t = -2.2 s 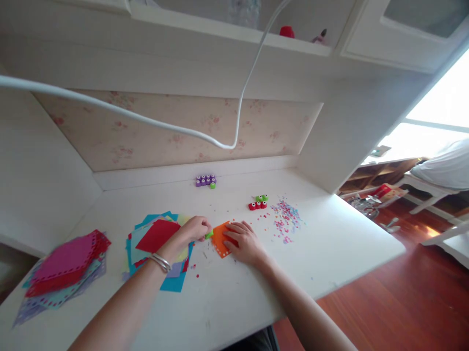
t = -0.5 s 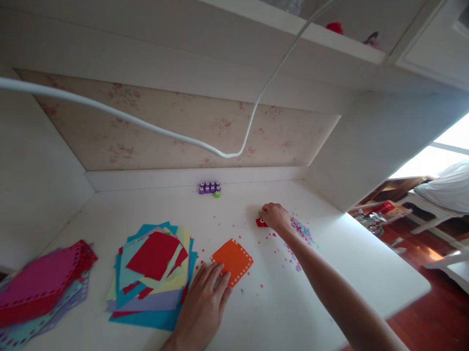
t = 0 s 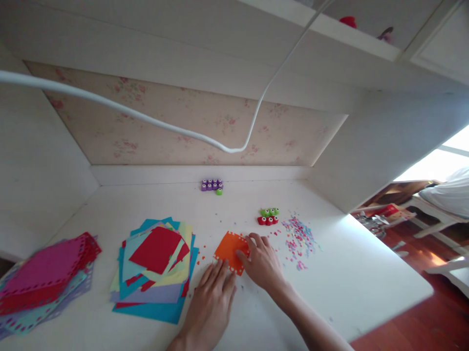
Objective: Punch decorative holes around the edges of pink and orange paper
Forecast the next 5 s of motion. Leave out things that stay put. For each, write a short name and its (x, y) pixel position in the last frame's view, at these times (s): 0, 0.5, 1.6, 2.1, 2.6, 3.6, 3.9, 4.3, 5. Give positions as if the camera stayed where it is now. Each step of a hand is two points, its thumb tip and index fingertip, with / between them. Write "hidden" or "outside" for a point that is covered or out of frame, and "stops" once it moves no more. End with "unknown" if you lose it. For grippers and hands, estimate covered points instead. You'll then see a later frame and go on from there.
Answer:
orange paper square: (232, 252) (235, 248) (239, 245) (235, 253) (235, 251) (231, 250) stops
green craft punch: (219, 192) (219, 192) (213, 240) (212, 260) (213, 262) (216, 264) stops
left hand: (231, 288)/(237, 273) (230, 265)/(237, 258) (213, 242)/(217, 237) (209, 265)/(212, 253) (210, 266)/(215, 253) (213, 269)/(215, 254) (212, 267)/(217, 257) (212, 267)/(216, 257) (216, 258)/(220, 257)
right hand: (241, 250)/(241, 240) (243, 248)/(242, 239) (245, 243)/(239, 239) (241, 255)/(235, 249) (240, 254)/(234, 247) (239, 256)/(235, 240) (236, 260)/(229, 251) stops

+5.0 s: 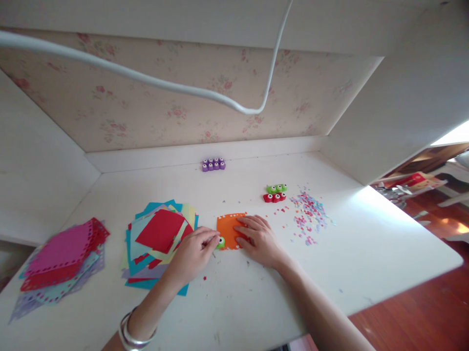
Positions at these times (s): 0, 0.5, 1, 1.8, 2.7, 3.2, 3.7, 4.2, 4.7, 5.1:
orange paper square: (231, 231) (231, 231) (231, 231) (233, 230) (233, 230) (233, 230) (233, 230) (232, 229) (236, 221) (241, 220)
green craft punch: (220, 243) (221, 243) (221, 244) (225, 251) (265, 186) (263, 190) stops
purple craft punch: (204, 168) (204, 168) (204, 168) (204, 168) (204, 168) (204, 168) (204, 168) (204, 168) (202, 170) (200, 194)
left hand: (218, 237)/(222, 236) (222, 237)/(223, 240) (223, 240)/(221, 242) (219, 250)/(224, 230) (224, 259)/(234, 251) (222, 260)/(234, 252) (224, 260)/(237, 251) (209, 191)/(214, 187) (208, 176)/(207, 169) (202, 195)/(204, 195)
right hand: (240, 238)/(233, 231) (240, 238)/(234, 231) (240, 238)/(234, 232) (233, 252)/(224, 241) (267, 185)/(266, 186) (281, 175)/(280, 183) (267, 185)/(264, 189) (244, 223)/(240, 216) (249, 216)/(250, 211) (253, 214)/(256, 208)

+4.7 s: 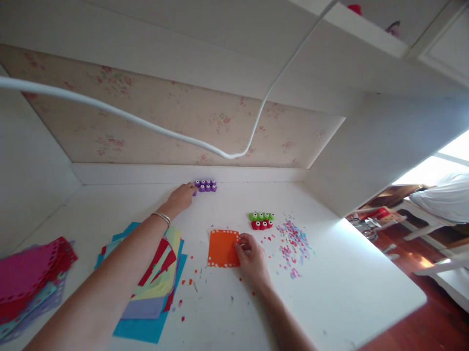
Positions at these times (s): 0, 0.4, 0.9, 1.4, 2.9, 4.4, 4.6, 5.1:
orange paper square: (224, 249) (229, 248) (221, 252) (220, 252) (211, 256) (213, 257) (214, 258) (210, 260)
purple craft punch: (194, 191) (189, 216) (196, 260) (197, 261) (199, 264) (188, 263) (188, 263) (203, 242)
left hand: (200, 197)/(199, 190) (192, 218)/(193, 217) (194, 267)/(197, 257) (195, 267)/(196, 257) (194, 270)/(200, 259) (186, 255)/(191, 256) (181, 259)/(186, 254) (177, 261)/(182, 255)
right hand: (238, 244)/(238, 238) (242, 242)/(245, 235) (234, 245)/(238, 236) (232, 245)/(235, 237) (223, 262)/(217, 255) (226, 260)/(220, 253) (218, 263)/(211, 253) (207, 241)/(202, 238)

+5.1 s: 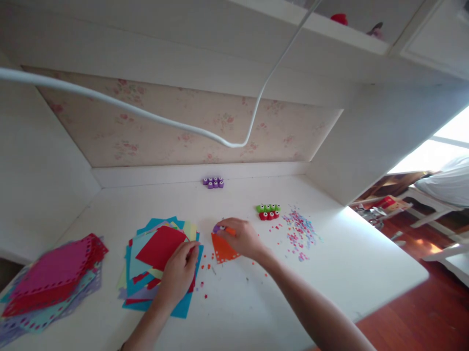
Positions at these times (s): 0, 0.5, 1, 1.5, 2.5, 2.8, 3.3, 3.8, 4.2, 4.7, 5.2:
orange paper square: (225, 247) (225, 247) (225, 247) (225, 247) (226, 243) (230, 242) (235, 240) (237, 246) (236, 239) (235, 236) (232, 238)
purple craft punch: (218, 230) (277, 201) (275, 201) stops
purple craft punch: (221, 184) (221, 184) (221, 184) (222, 185) (208, 248) (210, 248) (211, 250) (211, 251) (213, 255) (217, 259) (212, 251)
left hand: (197, 248)/(200, 244) (199, 249)/(203, 248) (200, 250)/(204, 250) (199, 250)/(204, 251) (206, 255)/(208, 240) (210, 254)/(211, 243) (207, 254)/(209, 238) (208, 255)/(211, 246) (215, 258)/(213, 252) (207, 264)/(223, 252) (210, 257)/(210, 248)
right hand: (222, 229)/(217, 227) (277, 200)/(277, 199) (260, 194)/(258, 194) (215, 191)/(215, 185) (233, 244)/(234, 227) (241, 242)/(238, 233) (245, 238)/(244, 227) (248, 238)/(245, 233) (247, 234)/(240, 232) (245, 239)/(239, 232) (243, 240)/(236, 234)

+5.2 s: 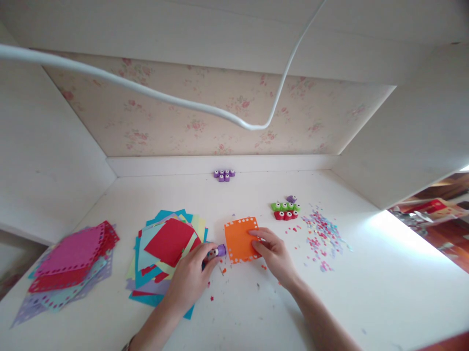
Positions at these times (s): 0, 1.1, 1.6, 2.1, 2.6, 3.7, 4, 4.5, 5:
orange paper square: (243, 240) (242, 241) (241, 242) (238, 245) (235, 249) stops
purple craft punch: (219, 251) (221, 252) (221, 253) (222, 253) (222, 255) (225, 257) (227, 256) (217, 261) (202, 255)
left hand: (217, 257)/(217, 248) (218, 257)/(220, 248) (219, 258)/(220, 249) (221, 259)/(222, 248) (219, 259)/(223, 248) (225, 247)/(230, 253) (225, 249)/(226, 255) (220, 248)/(220, 253) (199, 243)/(200, 242)
right hand: (255, 242)/(247, 235) (256, 243)/(246, 236) (255, 244)/(245, 236) (251, 246)/(242, 239) (245, 256)/(237, 243) (242, 260)/(236, 248) (243, 260)/(237, 250) (245, 261)/(238, 251) (210, 262)/(200, 254)

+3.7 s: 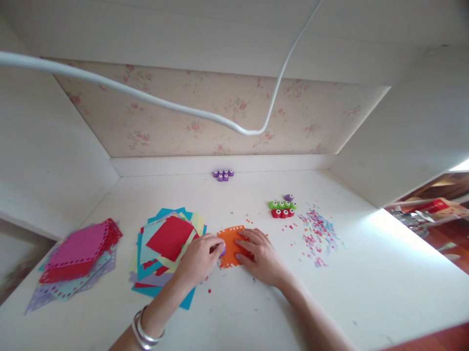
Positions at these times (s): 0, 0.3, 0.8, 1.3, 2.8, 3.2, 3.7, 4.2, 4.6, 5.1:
purple craft punch: (221, 251) (223, 251) (214, 254) (201, 248) (280, 196) stops
left hand: (222, 243)/(227, 249) (223, 245)/(223, 250) (217, 244)/(218, 248) (197, 238)/(199, 238) (199, 240)/(201, 242) (200, 240)/(202, 243) (200, 240)/(203, 242) (201, 241)/(205, 244) (201, 255)/(211, 252) (204, 256)/(212, 255)
right hand: (239, 255)/(233, 244) (239, 255)/(234, 245) (241, 256)/(235, 247) (207, 255)/(198, 249) (281, 195)/(276, 194) (292, 194)/(284, 193) (290, 195)/(288, 196) (264, 184)/(261, 186) (221, 186)/(220, 176) (224, 189)/(219, 183)

